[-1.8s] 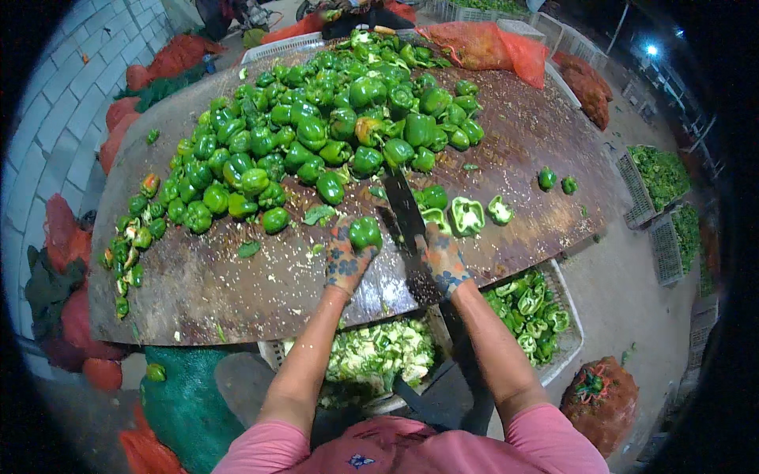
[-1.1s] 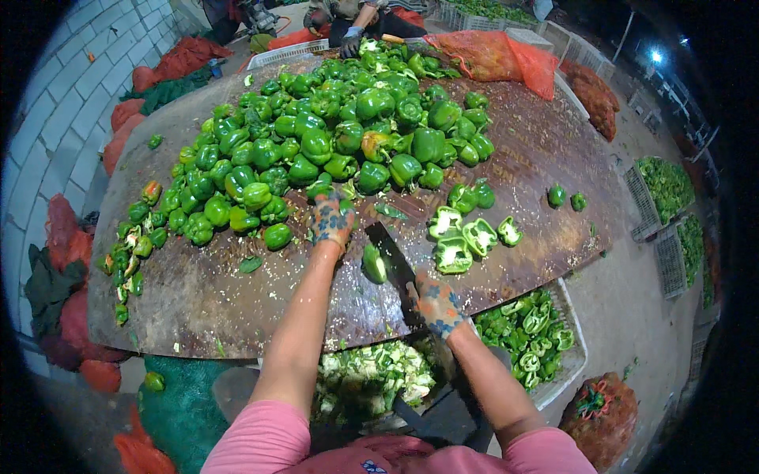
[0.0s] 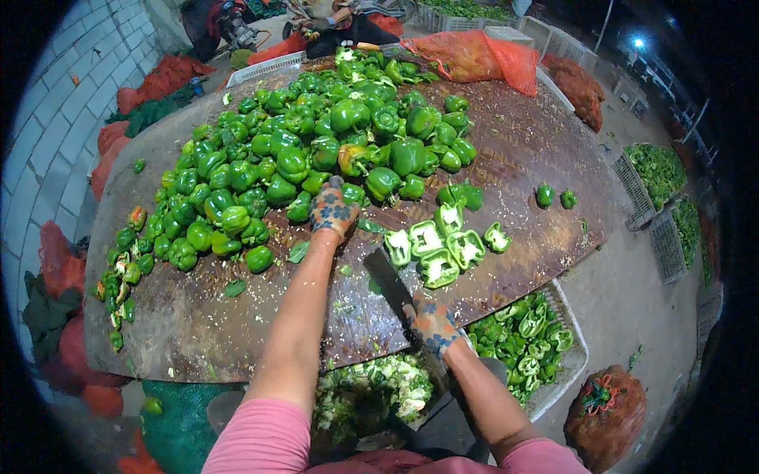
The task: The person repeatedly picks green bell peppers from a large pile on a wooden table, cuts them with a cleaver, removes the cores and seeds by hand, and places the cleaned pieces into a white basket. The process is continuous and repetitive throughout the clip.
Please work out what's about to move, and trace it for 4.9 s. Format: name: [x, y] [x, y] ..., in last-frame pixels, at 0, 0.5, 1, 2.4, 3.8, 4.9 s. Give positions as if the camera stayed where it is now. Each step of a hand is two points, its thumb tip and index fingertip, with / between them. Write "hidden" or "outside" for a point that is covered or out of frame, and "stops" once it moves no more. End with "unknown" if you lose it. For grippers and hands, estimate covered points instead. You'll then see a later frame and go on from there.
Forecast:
cleaver with wooden handle: [389, 284] [353, 274] [421, 246] [383, 240] [347, 262] [343, 285]
green bell pepper: [350, 194] [359, 278] [376, 275] hidden hidden hidden
green bell pepper: [254, 232] [254, 232] [254, 232] [254, 232] [280, 271] hidden
small green bell pepper: [257, 258] [257, 258] [257, 258] [257, 258] [257, 258] [276, 279]
left hand: [355, 206]/[339, 184] [338, 279]/[335, 275] [386, 202]/[368, 182] [322, 285]/[318, 261] [288, 273]/[275, 269] [299, 280]/[283, 254]
right hand: [408, 307]/[413, 303] [377, 298]/[381, 293] [421, 276]/[425, 271] [396, 273]/[404, 271] [365, 286]/[370, 283] [361, 312]/[368, 307]

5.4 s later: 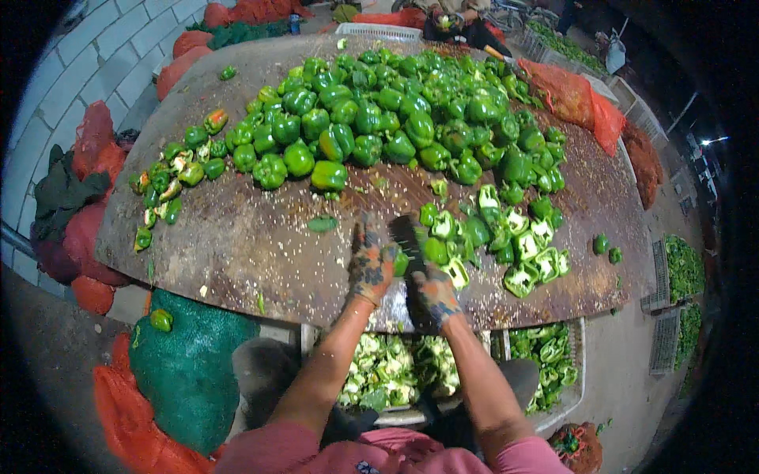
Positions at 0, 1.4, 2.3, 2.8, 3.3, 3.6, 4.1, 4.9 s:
cleaver with wooden handle: [407, 243] [422, 236] [397, 228] [383, 223] [370, 243] [337, 269] [353, 208] [562, 258]
yellowish green bell pepper: [330, 177] [439, 231] [435, 226] stops
dark green bell pepper: [366, 149] [347, 176] [363, 216] hidden hidden hidden hidden hidden
light green bell pepper: [299, 159] [299, 159] [299, 159] [323, 188] [351, 247] [366, 337] stops
green bell pepper: [269, 172] [269, 172] [269, 172] [269, 172] [269, 172] [276, 169] [328, 234] hidden
left hand: [385, 241]/[367, 215] [348, 195]/[334, 164] [355, 235]/[344, 220] [335, 197]/[327, 179] [349, 248]/[338, 237] [294, 180]/[283, 154] [334, 241]/[314, 217] [355, 325]/[363, 299]
right hand: [422, 274]/[427, 270] [432, 269]/[437, 271] [379, 244]/[384, 233] [405, 258]/[412, 256] [389, 265]/[393, 259] [381, 286]/[383, 277] [380, 248]/[392, 247] [547, 289]/[553, 286]

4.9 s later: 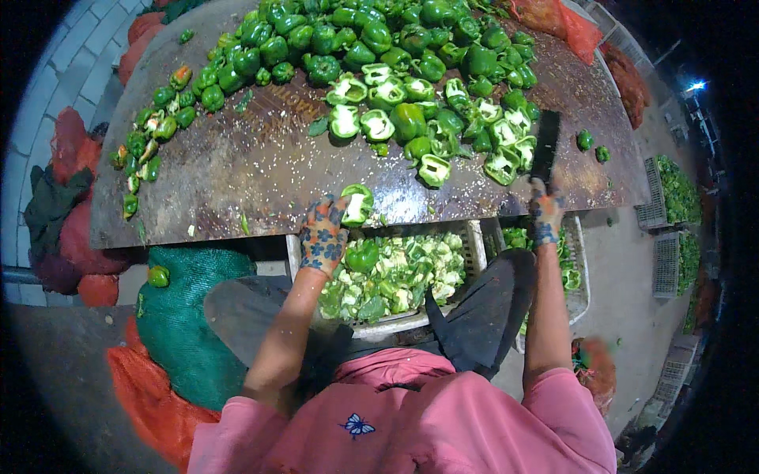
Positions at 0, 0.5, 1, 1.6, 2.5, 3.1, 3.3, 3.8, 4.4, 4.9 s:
cleaver with wooden handle: [546, 148] [564, 180] stops
light green bell pepper: [362, 255] [421, 262] [486, 269] [435, 305] hidden hidden hidden hidden hidden hidden
green pepper half: [356, 205] [364, 207] [364, 207] [364, 207] [364, 207] [406, 254] [428, 269] [486, 235] hidden hidden
green pepper half: [434, 171] [434, 171] [434, 171] [434, 171] [434, 171] [434, 171] [434, 171] [434, 171] [417, 180] [487, 204]
left hand: [341, 230]/[345, 200] [360, 266]/[355, 238] [488, 295]/[500, 266] [451, 325]/[441, 309] [412, 255]/[398, 246] [405, 268]/[403, 247] [423, 274]/[416, 256] [452, 263]/[440, 250] [428, 203]/[416, 192] [478, 237]/[465, 228]
right hand: [535, 181]/[541, 179] [508, 198]/[516, 189] [519, 261]/[496, 247] [445, 294]/[431, 282] [503, 224]/[501, 220] [409, 246]/[392, 229] [431, 258]/[417, 240] [477, 235]/[487, 224] [455, 201]/[447, 192] [473, 210]/[479, 196]

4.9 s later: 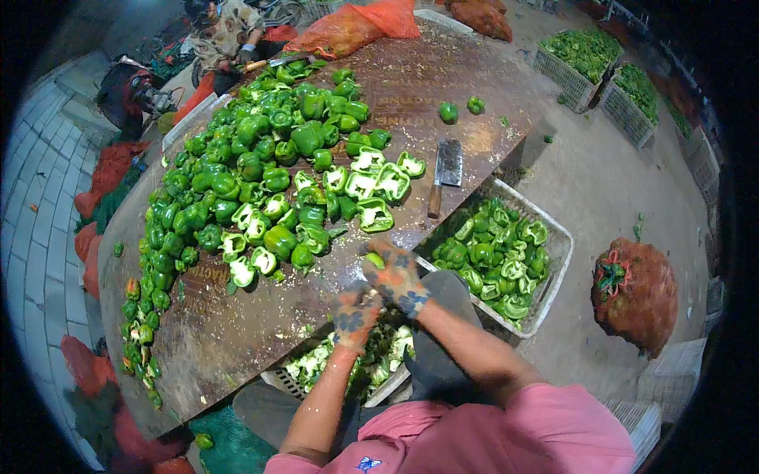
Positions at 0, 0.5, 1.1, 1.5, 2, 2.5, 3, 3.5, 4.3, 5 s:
green pepper half: [375, 214] [376, 217] [374, 274] [459, 240] hidden hidden hidden hidden hidden hidden
green pepper half: [393, 182] [393, 182] [393, 182] [393, 182] [402, 230] [431, 227] hidden hidden hidden hidden
green pepper half: [410, 165] [410, 165] [410, 165] [410, 165] [410, 165] [410, 165] [417, 177] [383, 263] [388, 285] hidden
green pepper half: hidden hidden hidden hidden hidden hidden hidden [316, 237] [316, 237] [303, 265]
green pepper half: hidden hidden hidden hidden hidden hidden hidden [313, 215] [313, 215] [320, 251]
left hand: [378, 297]/[367, 295] [371, 236]/[364, 223] [384, 284]/[379, 277] [373, 275]/[369, 250] [406, 243]/[399, 231] [390, 280]/[376, 265] [412, 189]/[414, 173] [378, 277]/[374, 260] [389, 285]/[394, 290] [291, 290]/[294, 274]
right hand: [369, 273]/[367, 258] [401, 233]/[402, 217] [374, 271]/[355, 262] [447, 240]/[452, 220] [403, 231]/[397, 213] [424, 234]/[427, 219] [444, 207]/[438, 200] [395, 246]/[375, 242] [387, 276]/[381, 269] [327, 243]/[319, 243]

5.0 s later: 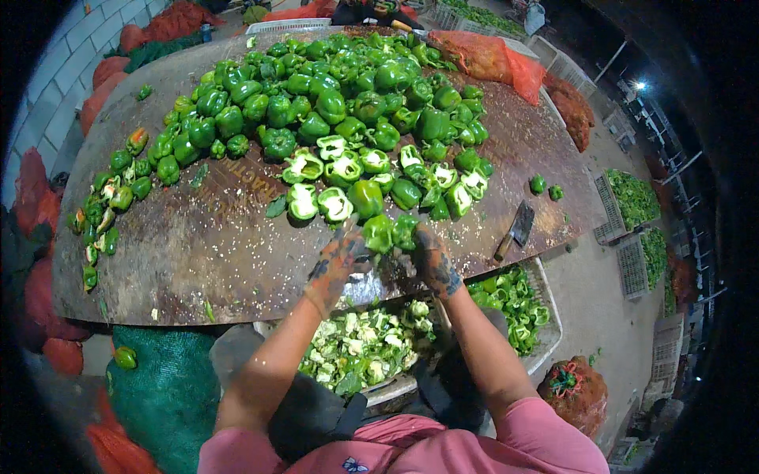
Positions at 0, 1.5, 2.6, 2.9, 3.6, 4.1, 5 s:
green pepper half: [378, 233] [464, 279] hidden hidden hidden hidden hidden
green pepper half: [406, 231] [481, 256] [446, 300] hidden hidden hidden hidden
small green pepper half: [377, 225] [377, 225] [377, 225] [377, 225] [356, 260] [354, 268] hidden
green pepper half: [336, 204] [336, 204] [336, 204] [336, 204] [336, 204] [336, 204] [367, 264]
left hand: [356, 252]/[364, 237] [482, 296]/[483, 286] [412, 286]/[407, 276] [373, 274]/[367, 256] [348, 248]/[367, 237] [336, 249]/[354, 252] [362, 277]/[359, 257]
right hand: [419, 228]/[404, 222] [475, 274]/[480, 249] [456, 293]/[451, 281] [430, 249]/[434, 231] [363, 280]/[367, 246] [351, 295]/[370, 280] [365, 274]/[362, 249]

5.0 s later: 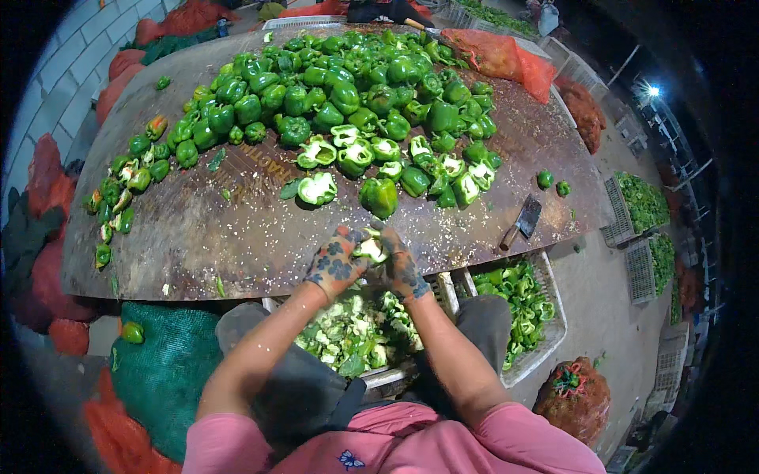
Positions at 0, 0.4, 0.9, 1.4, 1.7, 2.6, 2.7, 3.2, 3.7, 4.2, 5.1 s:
yellowish green bell pepper: [378, 197] [378, 197] [378, 197] [378, 197] [378, 197] [378, 197] [378, 197] [378, 197] [414, 225] [429, 247] [444, 241]
green pepper half: [371, 246] [395, 257] [425, 256] hidden hidden hidden hidden hidden hidden hidden hidden
green pepper half: [317, 188] [317, 188] [317, 188] [361, 220] [407, 266] [445, 306] [445, 289] hidden hidden hidden hidden
left hand: [367, 259]/[364, 240] [396, 273]/[387, 264] [394, 299]/[386, 282] [363, 236]/[349, 225] [401, 289]/[397, 251] [438, 308]/[438, 301] [439, 299]/[437, 292] [385, 247]/[380, 212] [408, 245]/[413, 216] [426, 263]/[426, 236] [443, 237]/[444, 224]
right hand: [370, 256]/[367, 232] [393, 262]/[390, 239] [421, 256]/[427, 245] [375, 237]/[376, 215] [424, 254]/[397, 236] [420, 296]/[418, 290] [427, 282]/[426, 277] [500, 263]/[508, 247] [412, 226]/[404, 214] [437, 227]/[415, 218] [438, 231]/[436, 215]

